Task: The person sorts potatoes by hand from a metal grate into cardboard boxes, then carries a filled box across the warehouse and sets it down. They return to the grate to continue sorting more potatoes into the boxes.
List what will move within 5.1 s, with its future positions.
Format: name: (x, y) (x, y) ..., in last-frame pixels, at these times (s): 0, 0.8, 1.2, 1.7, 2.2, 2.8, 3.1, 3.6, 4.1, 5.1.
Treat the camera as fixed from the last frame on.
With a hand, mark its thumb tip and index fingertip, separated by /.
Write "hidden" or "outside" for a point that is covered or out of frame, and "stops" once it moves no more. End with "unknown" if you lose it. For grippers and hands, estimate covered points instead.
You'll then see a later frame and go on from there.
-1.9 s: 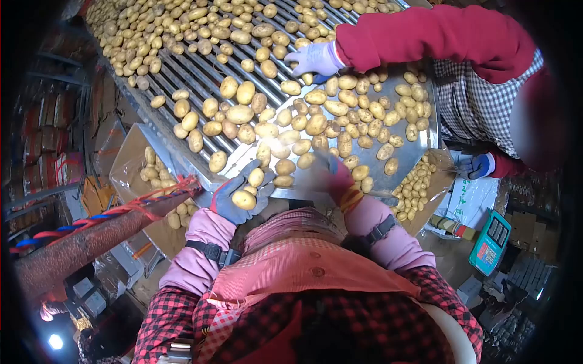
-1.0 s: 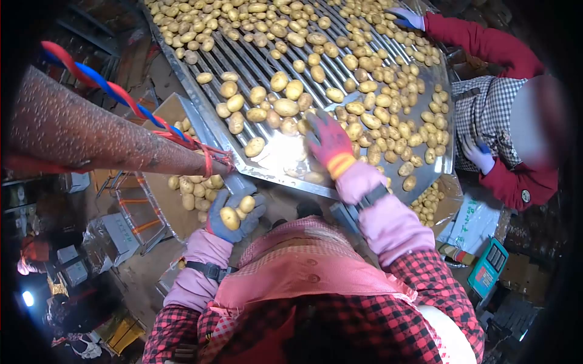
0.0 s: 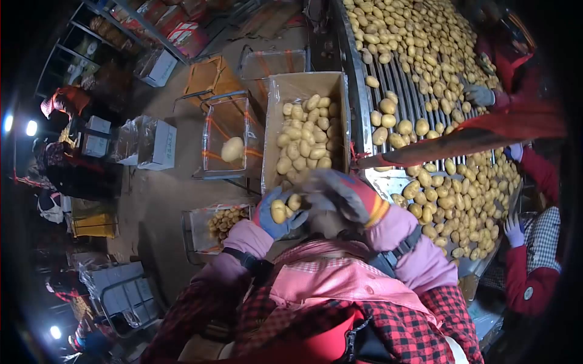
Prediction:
small yellow potato: hidden hidden hidden (441, 194) (458, 229) (454, 300) hidden hidden hidden hidden
left hand: (279, 189)/(295, 188) (359, 178)/(366, 176) (430, 225)/(443, 218) (446, 190)/(442, 183) (455, 239)/(463, 216) (424, 238)/(444, 228) (428, 221)/(445, 211) (426, 186)/(432, 169) (409, 180)/(415, 160) (421, 189)/(427, 172)
right hand: (331, 186)/(316, 175) (401, 271)/(404, 260) (411, 273)/(405, 264) (440, 264)/(435, 256) (451, 261)/(446, 240) (457, 312)/(455, 299) (445, 305)/(442, 292) (417, 288)/(412, 280) (434, 261)/(439, 254) (449, 219)/(468, 210)

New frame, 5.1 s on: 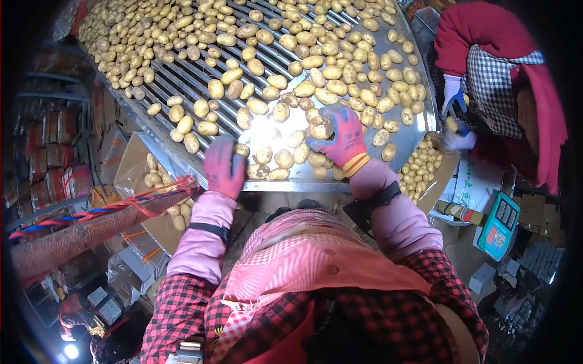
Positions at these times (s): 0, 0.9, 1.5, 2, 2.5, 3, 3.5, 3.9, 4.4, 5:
blemished brownish potato: (321, 127) (277, 188) (264, 183) hidden hidden hidden hidden hidden hidden hidden
left hand: (243, 157)/(233, 138) (257, 179)/(275, 171) (248, 172)/(265, 172) (219, 167)/(235, 164) (283, 161)/(298, 163) (338, 159)/(346, 164) (384, 188)/(382, 189) (380, 193)/(377, 197) (362, 176)/(365, 184) (359, 171)/(366, 184)
right hand: (310, 143)/(324, 111) (274, 184)/(272, 169) (313, 218)/(313, 205) (342, 223)/(351, 211) (356, 266)/(363, 264) (369, 258)/(368, 258) (382, 258)/(379, 256) (381, 260)/(380, 256) (380, 261)/(379, 260) (390, 260)/(387, 259)

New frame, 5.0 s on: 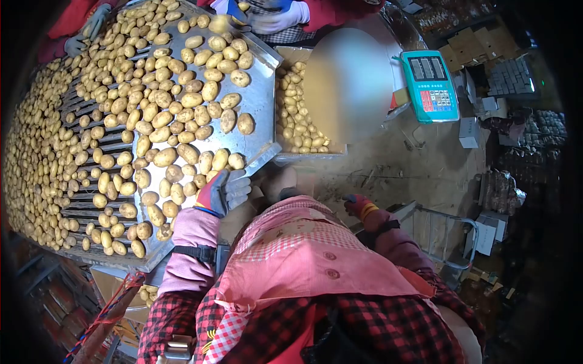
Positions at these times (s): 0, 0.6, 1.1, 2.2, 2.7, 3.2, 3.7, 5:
cardboard box of small potatoes: (302, 109) (302, 109) (302, 109) (302, 109) (302, 109) (302, 109) (302, 109) (346, 240)
clear plastic box liner: (302, 113) (302, 113) (302, 113) (302, 113) (328, 115) (312, 108) (313, 99) (344, 241)
left hand: (222, 169)/(241, 172) (220, 167)/(240, 173) (226, 165)/(236, 176) (286, 166)/(281, 160) (287, 169)/(283, 164) (291, 171)/(296, 173) (301, 46)/(291, 47) (344, 195)/(334, 177)
right hand: (344, 203)/(343, 203) (341, 193)/(341, 192) (348, 188)/(347, 184) (333, 149)/(330, 150) (355, 113)/(346, 108) (333, 57)/(330, 57) (367, 148)/(365, 147) (348, 284)/(341, 289)

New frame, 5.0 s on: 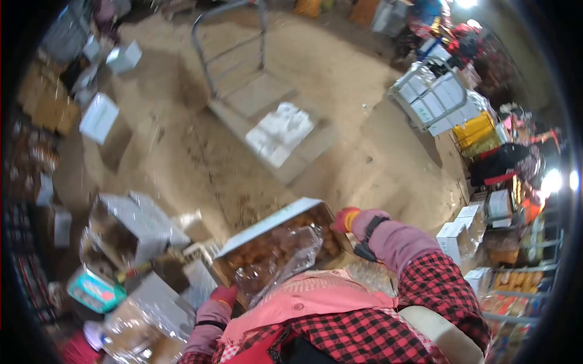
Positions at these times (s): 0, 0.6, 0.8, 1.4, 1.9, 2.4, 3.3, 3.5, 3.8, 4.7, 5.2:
cardboard box of small potatoes: (279, 252) (357, 159) (362, 137) (365, 95) (350, 83) (329, 66) (283, 55) (279, 61) (276, 63) (275, 69) (275, 69)
clear plastic box liner: (281, 259) (365, 164) (371, 144) (376, 94) (362, 76) (340, 60) (285, 45) (278, 51) (274, 53) (280, 57) (280, 57)
left hand: (236, 284)/(226, 292) (319, 149)/(297, 152) (317, 130)/(300, 134) (337, 95)/(327, 102) (346, 101)/(338, 117) (324, 101)/(317, 109) (265, 54)/(260, 64) (258, 61)/(253, 71) (256, 65)/(253, 76) (375, 126)/(373, 134) (425, 175)/(423, 180)
right hand: (330, 228)/(339, 224) (394, 191)/(397, 196) (401, 166)/(405, 172) (402, 115)/(403, 119) (378, 76)/(376, 77) (356, 52)/(358, 53) (307, 45)/(312, 48) (299, 49)/(305, 52) (296, 51)/(301, 54) (312, 71)/(306, 70) (347, 123)/(342, 123)

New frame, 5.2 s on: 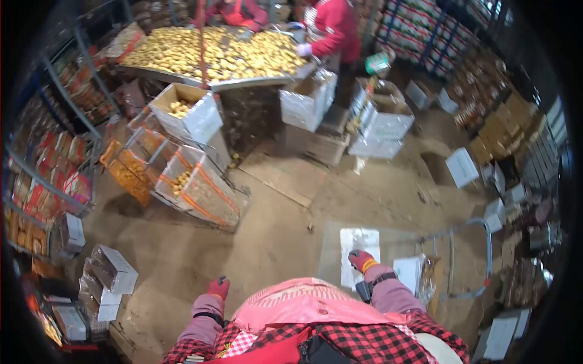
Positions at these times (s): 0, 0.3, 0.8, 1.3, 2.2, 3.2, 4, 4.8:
left hand: (227, 280)/(224, 278) (198, 219)/(191, 209) (206, 29)/(197, 2) (193, 41)/(185, 27) (230, 81)/(228, 77) (245, 74)/(244, 67) (237, 74)/(237, 72) (240, 64)/(241, 67)
right hand: (348, 259)/(349, 260) (334, 243)/(334, 247) (349, 193)/(350, 196) (349, 183)/(350, 181) (308, 120)/(317, 112) (256, 74)/(259, 71) (276, 67)/(275, 64) (266, 64)/(267, 63)

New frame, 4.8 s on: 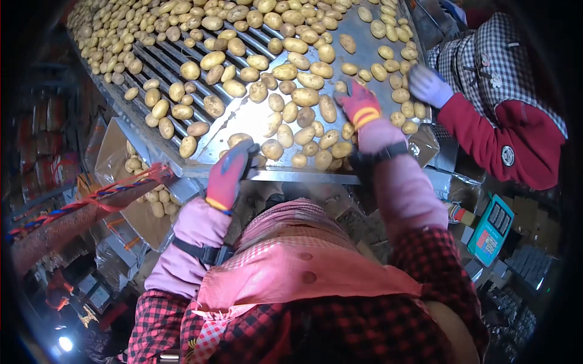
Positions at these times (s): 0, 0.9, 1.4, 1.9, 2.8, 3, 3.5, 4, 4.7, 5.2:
handful of small potatoes: hidden hidden hidden hidden hidden (272, 169) (253, 158) (239, 156) (221, 173) (167, 264)
left hand: (246, 152)/(251, 143) (230, 160)/(230, 151) (244, 98)/(250, 78) (233, 170)/(243, 156) (268, 154)/(278, 150) (272, 145)/(284, 141) (252, 136)/(272, 137) (236, 136)/(255, 129) (207, 159)/(230, 155) (164, 261)/(166, 254)
right hand: (328, 104)/(330, 88) (333, 194)/(344, 168) (327, 194)/(342, 167) (314, 139)/(311, 121) (345, 126)/(352, 113) (335, 129)/(344, 112) (335, 69)/(348, 59) (319, 53)/(327, 39) (225, 151)/(214, 142) (128, 299)/(104, 295)

